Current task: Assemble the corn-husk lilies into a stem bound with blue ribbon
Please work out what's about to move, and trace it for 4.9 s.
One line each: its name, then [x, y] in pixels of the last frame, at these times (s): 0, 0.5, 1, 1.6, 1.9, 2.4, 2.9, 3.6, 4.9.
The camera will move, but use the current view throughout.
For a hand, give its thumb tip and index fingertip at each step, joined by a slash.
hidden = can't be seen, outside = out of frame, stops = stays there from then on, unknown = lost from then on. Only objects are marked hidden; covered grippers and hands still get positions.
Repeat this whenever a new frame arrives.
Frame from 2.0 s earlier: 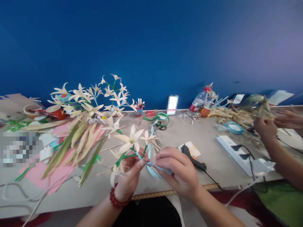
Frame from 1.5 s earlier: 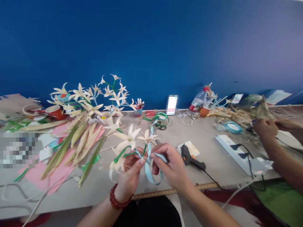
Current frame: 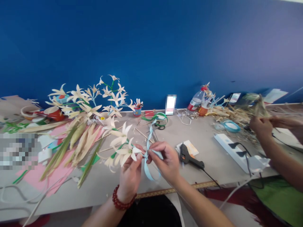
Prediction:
corn-husk lily sprig: [123, 146] [121, 149] [117, 155] [120, 152] [120, 152] [121, 145] [124, 141] [130, 141] [129, 147]
light blue ribbon: [147, 163] [147, 163] [149, 166] [152, 169] [153, 170] [150, 162] [150, 159] [148, 148] [150, 153]
left hand: [140, 154]/[141, 155] [140, 154]/[140, 153] [142, 157]/[143, 157] [142, 156]/[141, 156] [142, 156]/[140, 156] [138, 151]/[138, 150] [139, 149]/[138, 150] [142, 151]/[140, 151] [143, 155]/[141, 151]
right hand: [151, 152]/[155, 153] [147, 152]/[153, 154] [142, 154]/[150, 155] [143, 157]/[148, 156] [142, 157]/[147, 156] [153, 156]/[155, 150] [170, 180]/[166, 182] [147, 156]/[145, 159] [152, 159]/[151, 161]

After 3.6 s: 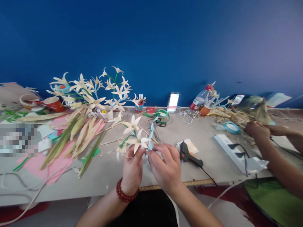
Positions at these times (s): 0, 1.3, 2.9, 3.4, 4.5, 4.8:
corn-husk lily sprig: [133, 136] [132, 142] [131, 143] [130, 141] [131, 145] [133, 145]
left hand: [145, 147]/[143, 146] [146, 151]/[144, 146] [145, 151]/[144, 148] [145, 151]/[146, 149] [145, 153]/[143, 153] unknown
right hand: [150, 151]/[148, 155] [155, 155]/[154, 157] [152, 156]/[150, 156] [153, 157]/[151, 161] [154, 159]/[152, 163] [154, 159]/[152, 164]

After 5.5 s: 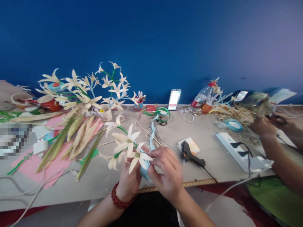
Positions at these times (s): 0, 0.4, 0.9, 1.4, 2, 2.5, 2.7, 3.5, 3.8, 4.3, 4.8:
corn-husk lily sprig: [128, 145] [127, 147] [129, 149] [124, 154] [120, 149] [121, 143] [120, 144] [119, 143] [120, 139] [130, 135] [134, 136]
light blue ribbon: [152, 146] [152, 146] [153, 148] [152, 151] [154, 146] [155, 138] [154, 137] [153, 138] [153, 145] [155, 145] [153, 153]
left hand: [145, 155]/[145, 153] [143, 155]/[140, 154] [142, 158]/[141, 155] [143, 161]/[139, 160] [144, 155]/[142, 156] [146, 146]/[143, 149] unknown
right hand: [152, 161]/[150, 167] [152, 161]/[151, 165] [152, 163]/[147, 164] [153, 167]/[149, 169] [151, 161]/[150, 158] [151, 152]/[149, 151] [149, 150]/[148, 148] [149, 153]/[145, 153] [154, 152]/[151, 148] [155, 152]/[154, 154] [155, 153]/[153, 156]

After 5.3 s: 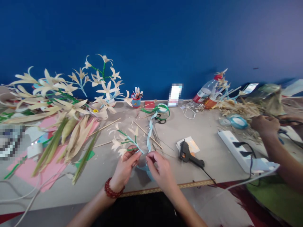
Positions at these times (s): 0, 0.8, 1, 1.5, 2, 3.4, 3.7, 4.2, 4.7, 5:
corn-husk lily sprig: [127, 140] [122, 142] [123, 142] [125, 142] [128, 141] [127, 142] [126, 142] [126, 142] [122, 144] [124, 144]
light blue ribbon: [149, 153] [148, 154] [148, 154] [149, 149] [149, 150] [148, 153] [148, 153] [148, 152] [147, 167] [148, 167]
left hand: [140, 152]/[138, 150] [137, 154]/[138, 152] [137, 153]/[138, 152] [139, 152]/[139, 150] [140, 152]/[141, 151] [141, 153]/[139, 156] [140, 154]/[139, 156] [140, 155]/[137, 157] [135, 155]/[133, 159] [138, 157]/[134, 161]
right hand: [149, 159]/[147, 161] [147, 162]/[147, 167] [147, 161]/[147, 166] [146, 160]/[144, 157] [147, 156]/[145, 159] [145, 161]/[146, 164] [144, 161]/[145, 163] [142, 162]/[143, 161] [168, 145]/[170, 153] [163, 123]/[161, 124]

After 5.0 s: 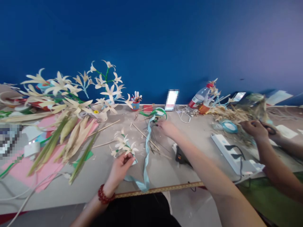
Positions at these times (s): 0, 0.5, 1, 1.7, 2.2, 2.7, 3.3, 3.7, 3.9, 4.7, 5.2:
light blue ribbon: [146, 166] [142, 170] [138, 172] [137, 175] [140, 180] [135, 177] [130, 166] [132, 163] stops
black-handled scissors: [157, 122] [156, 123] [164, 129] [150, 177] [149, 184] [143, 176] [138, 170] [138, 169] [138, 169] [139, 171] [140, 172]
left hand: [136, 157]/[132, 161] [132, 158]/[129, 163] [132, 159]/[129, 163] [132, 159]/[129, 163] [133, 161]/[132, 159] [131, 160]/[130, 158] [129, 159]/[128, 158] [129, 160]/[128, 159] [129, 160]/[127, 159] [129, 160]/[126, 161] [129, 161]/[126, 162]
right hand: [160, 126]/[158, 126] [159, 123]/[158, 123] [170, 129]/[167, 129] [155, 182]/[156, 187] [150, 182]/[154, 198] [143, 174]/[148, 191] [138, 169]/[143, 185] [138, 167]/[143, 184] [138, 167]/[143, 183] [139, 169]/[146, 183] [138, 172]/[147, 184]

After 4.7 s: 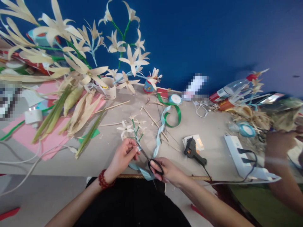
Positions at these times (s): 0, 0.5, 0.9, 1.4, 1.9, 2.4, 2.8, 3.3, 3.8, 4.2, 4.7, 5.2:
corn-husk lily sprig: [133, 129] [132, 129] [132, 129] [132, 129] [132, 133] [132, 133] [132, 135] [137, 130] [220, 111] [182, 121] [167, 120] [163, 122]
light blue ribbon: [153, 158] [154, 158] [154, 155] [153, 155] [154, 167] [161, 175] [150, 191] [155, 191] outside stops
black-handled scissors: [150, 161] [151, 162] [149, 159] [149, 160] [162, 150] [162, 121] [166, 122] stops
left hand: [139, 148]/[135, 147] [139, 148]/[136, 148] [139, 149]/[136, 149] [139, 149]/[136, 149] [135, 156]/[135, 157] [125, 153]/[128, 151] [124, 155]/[128, 157] [127, 153]/[131, 155] [146, 137]/[153, 136] [174, 137]/[170, 131] [161, 135]/[155, 133] [158, 138]/[152, 136]
right hand: [151, 160]/[154, 172] [149, 162]/[155, 173] [148, 160]/[153, 170] [147, 161]/[154, 171] [161, 156]/[167, 159] [163, 124]/[165, 124] [138, 147]/[141, 144] [146, 136]/[147, 137] [200, 127]/[199, 126] [176, 140]/[177, 138] [174, 150]/[166, 148] [170, 155]/[164, 153]

